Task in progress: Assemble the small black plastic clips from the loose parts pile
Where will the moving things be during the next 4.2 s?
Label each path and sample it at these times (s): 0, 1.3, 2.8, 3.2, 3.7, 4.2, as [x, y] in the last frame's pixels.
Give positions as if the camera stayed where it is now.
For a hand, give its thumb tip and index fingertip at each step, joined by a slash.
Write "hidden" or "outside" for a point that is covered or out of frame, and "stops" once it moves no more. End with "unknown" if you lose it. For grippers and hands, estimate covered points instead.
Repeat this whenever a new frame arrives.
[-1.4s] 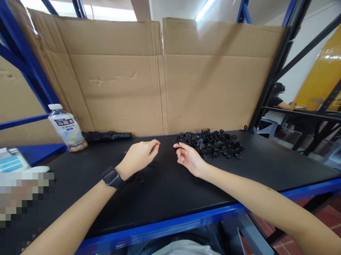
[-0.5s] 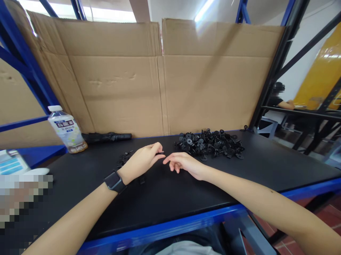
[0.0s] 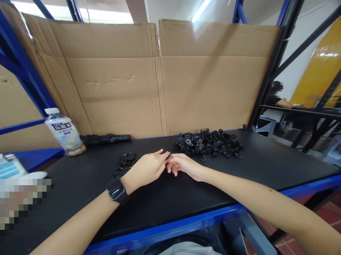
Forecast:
small black plastic clip: hidden hidden [160, 152] [171, 156] [171, 154] [171, 152]
left hand: [165, 161]/[170, 156] [168, 164]/[172, 162] [161, 156]/[165, 150] [166, 162]/[171, 160] [167, 163]/[171, 162] [160, 150]/[163, 143]
right hand: [170, 161]/[166, 166] [173, 163]/[176, 165] [169, 157]/[163, 163] [172, 158]/[167, 168] [173, 165]/[175, 166] [174, 152]/[169, 154]

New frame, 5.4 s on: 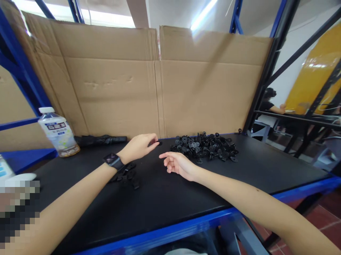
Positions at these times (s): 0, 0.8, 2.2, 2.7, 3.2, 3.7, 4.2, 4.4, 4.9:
small black plastic clip: [159, 142] [172, 152] [168, 154] [169, 161] [169, 161] hidden hidden hidden hidden
small black plastic clip: hidden hidden hidden hidden hidden [158, 148] [168, 155] stops
left hand: [159, 144]/[157, 144] [167, 157]/[171, 153] [163, 155]/[163, 155] unknown
right hand: [168, 154]/[161, 158] [171, 156]/[168, 164] [170, 156]/[169, 164] [182, 142]/[173, 142] [175, 149]/[169, 148] [164, 156]/[159, 164] [170, 158]/[165, 166] [171, 160]/[167, 166] [172, 160]/[171, 164]

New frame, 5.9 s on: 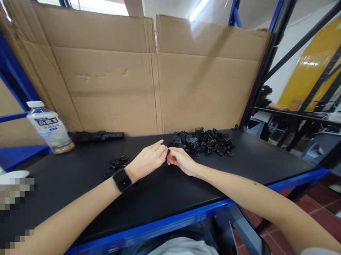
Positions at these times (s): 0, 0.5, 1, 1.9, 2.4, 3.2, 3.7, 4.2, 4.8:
left hand: [165, 154]/[164, 154] [160, 147]/[161, 148] [144, 163]/[134, 144] [151, 148]/[151, 142] [126, 179]/[132, 151] [135, 161]/[132, 141] [124, 153]/[117, 141] [152, 156]/[152, 154] [148, 155]/[145, 156]
right hand: [171, 157]/[170, 159] [165, 152]/[164, 161] [177, 138]/[168, 140] [169, 149]/[161, 149] [166, 151]/[160, 153] [165, 154]/[158, 156] [166, 156]/[158, 158] stops

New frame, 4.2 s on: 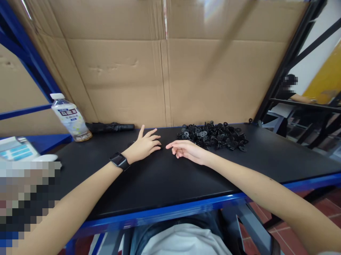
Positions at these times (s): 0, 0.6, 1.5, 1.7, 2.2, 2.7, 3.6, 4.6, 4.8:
small black plastic clip: hidden [155, 140] [174, 141] [176, 147] [172, 143] [173, 144] [175, 147] hidden hidden
left hand: [161, 147]/[161, 146] [156, 146]/[154, 146] [172, 139]/[170, 142] [173, 143]/[174, 143] [169, 143]/[173, 143] [172, 152]/[175, 151] [171, 147]/[174, 144] [149, 152]/[149, 149] [152, 147]/[151, 145]
right hand: [175, 149]/[167, 148] [174, 148]/[167, 149] [175, 142]/[174, 147] [175, 141]/[174, 147] [172, 144]/[173, 151] [175, 149]/[174, 158] [176, 153]/[176, 152] [177, 140]/[169, 142] [176, 143]/[169, 144]

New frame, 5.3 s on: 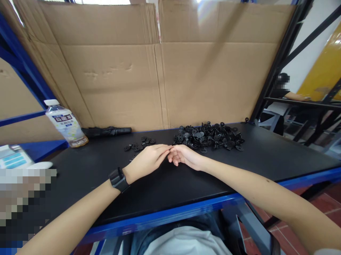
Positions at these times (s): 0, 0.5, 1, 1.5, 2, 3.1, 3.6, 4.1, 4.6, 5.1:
small black plastic clip: hidden hidden hidden hidden hidden [169, 152] [169, 150] [169, 147] [170, 145] [174, 149]
left hand: [168, 152]/[173, 152] [168, 155]/[172, 151] [169, 154]/[173, 149] [164, 147]/[168, 144] [148, 148]/[143, 146] [166, 155]/[171, 158] [167, 158]/[169, 159] [171, 155]/[173, 152] [165, 147]/[171, 141] [156, 146]/[158, 143]
right hand: [172, 151]/[168, 156] [173, 153]/[172, 154] [173, 153]/[173, 154] [170, 153]/[166, 157] [176, 137]/[169, 139] [170, 153]/[166, 162] [169, 151]/[168, 161] [172, 149]/[172, 157] [170, 147]/[166, 155] [184, 132]/[174, 135]

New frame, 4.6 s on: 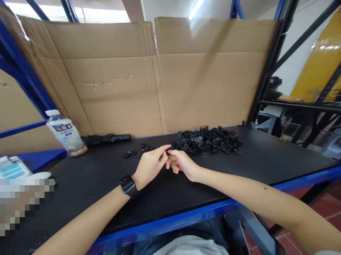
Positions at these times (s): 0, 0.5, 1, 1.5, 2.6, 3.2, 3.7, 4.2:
small black plastic clip: hidden hidden [161, 157] [166, 151] hidden [165, 151] [171, 157] hidden
small black plastic clip: hidden hidden hidden hidden [126, 156] [126, 156] [127, 154] [154, 145]
left hand: [165, 153]/[170, 147] [155, 152]/[158, 149] [161, 161]/[165, 161] [165, 154]/[168, 150] [171, 160]/[172, 157] [161, 150]/[166, 148] [130, 154]/[125, 156] [153, 147]/[154, 146]
right hand: [169, 152]/[165, 161] [183, 138]/[173, 141] [173, 149]/[167, 151] [168, 156]/[163, 165] [173, 158]/[177, 162] [165, 156]/[164, 164] [178, 142]/[169, 143] [167, 155]/[160, 161]

